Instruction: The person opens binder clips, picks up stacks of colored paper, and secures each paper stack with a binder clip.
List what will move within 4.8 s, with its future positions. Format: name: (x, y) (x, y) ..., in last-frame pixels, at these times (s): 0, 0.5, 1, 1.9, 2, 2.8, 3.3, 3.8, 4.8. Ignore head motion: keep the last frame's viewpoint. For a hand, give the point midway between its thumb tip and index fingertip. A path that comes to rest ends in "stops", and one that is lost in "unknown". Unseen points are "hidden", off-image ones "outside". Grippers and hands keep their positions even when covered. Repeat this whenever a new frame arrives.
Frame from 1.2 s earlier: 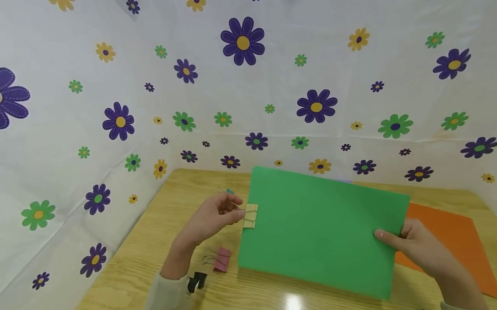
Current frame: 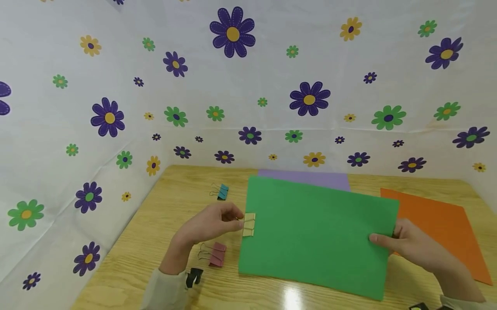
green paper stack: (317, 236) (316, 247) (312, 252) (310, 263) stops
yellow binder clip: (248, 225) (249, 235) (249, 242) (249, 254) (249, 255) (250, 254) (250, 255) (249, 258) (250, 253)
left hand: (236, 218) (235, 229) (236, 235) (235, 250) (236, 251) (237, 251) (238, 251) (237, 255) (238, 249)
right hand: (353, 232) (352, 234) (346, 237) (351, 258) (350, 257) (354, 258) stops

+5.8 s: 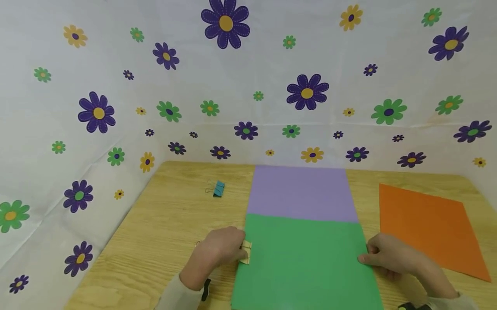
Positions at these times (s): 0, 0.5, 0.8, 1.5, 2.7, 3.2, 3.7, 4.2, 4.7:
left hand: (234, 247) (236, 245) (237, 244) (237, 245) (222, 230) (217, 228) stops
right hand: (352, 254) (352, 254) (352, 255) (352, 255) (352, 233) (336, 206) (327, 187) (311, 187) (301, 189)

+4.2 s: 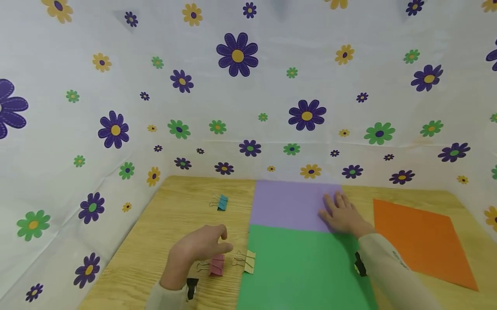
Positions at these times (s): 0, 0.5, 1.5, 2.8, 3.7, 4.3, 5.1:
pink binder clip: (217, 265) (217, 265) (216, 268) (208, 243) (204, 192) (213, 181) (220, 179)
left hand: (223, 240) (222, 240) (206, 252) (196, 232) (189, 197) (200, 185) (208, 183)

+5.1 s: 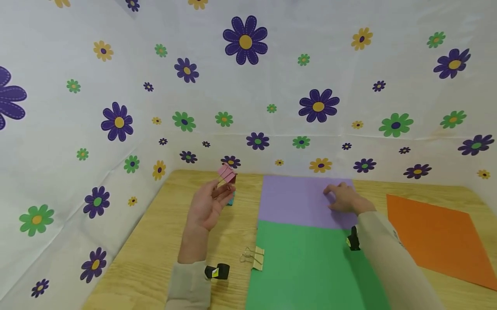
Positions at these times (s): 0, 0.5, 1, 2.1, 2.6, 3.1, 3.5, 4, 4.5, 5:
purple paper stack: (308, 201) (308, 201) (308, 201) (308, 200) (309, 200) (311, 201) (312, 200) (314, 200) (317, 193) (323, 184)
right hand: (313, 198) (320, 197) (329, 194) (330, 199) (333, 197) (336, 198) (337, 199) (338, 195) (339, 188) (348, 178)

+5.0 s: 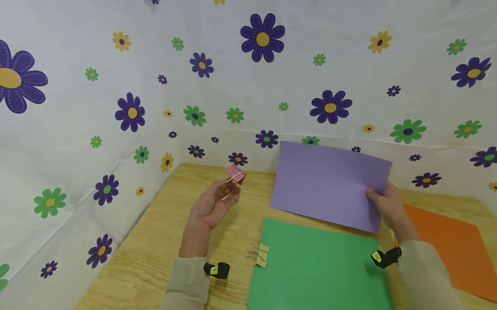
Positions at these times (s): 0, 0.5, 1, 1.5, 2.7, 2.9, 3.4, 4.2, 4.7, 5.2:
purple paper stack: (330, 186) (340, 182) (345, 185) (347, 185) (348, 195) (347, 197) (344, 201) (342, 204) (339, 205) (336, 205)
pink binder clip: (236, 176) (237, 177) (242, 180) (245, 180) (256, 185) (257, 185) (262, 190) (269, 198) (270, 199) (273, 200)
left hand: (223, 178) (225, 177) (228, 179) (232, 178) (235, 185) (236, 187) (241, 190) (245, 194) stops
right hand: (355, 182) (364, 188) (367, 193) (372, 191) (374, 195) (372, 194) (373, 195) (372, 195) (369, 195) (364, 195)

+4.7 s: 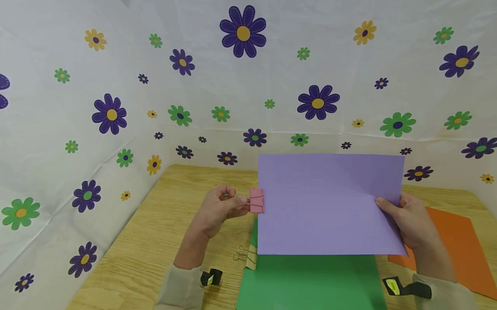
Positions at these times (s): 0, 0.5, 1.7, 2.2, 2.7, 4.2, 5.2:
purple paper stack: (329, 204) (326, 204) (322, 207) (318, 206) (319, 206) (317, 200) (313, 189)
pink binder clip: (257, 201) (259, 201) (256, 200) (254, 199) (255, 199) (257, 192) (261, 181)
left hand: (232, 197) (234, 198) (233, 195) (232, 195) (231, 194) (236, 184) (241, 175)
right hand: (360, 193) (354, 193) (356, 196) (355, 197) (355, 197) (349, 192) (344, 183)

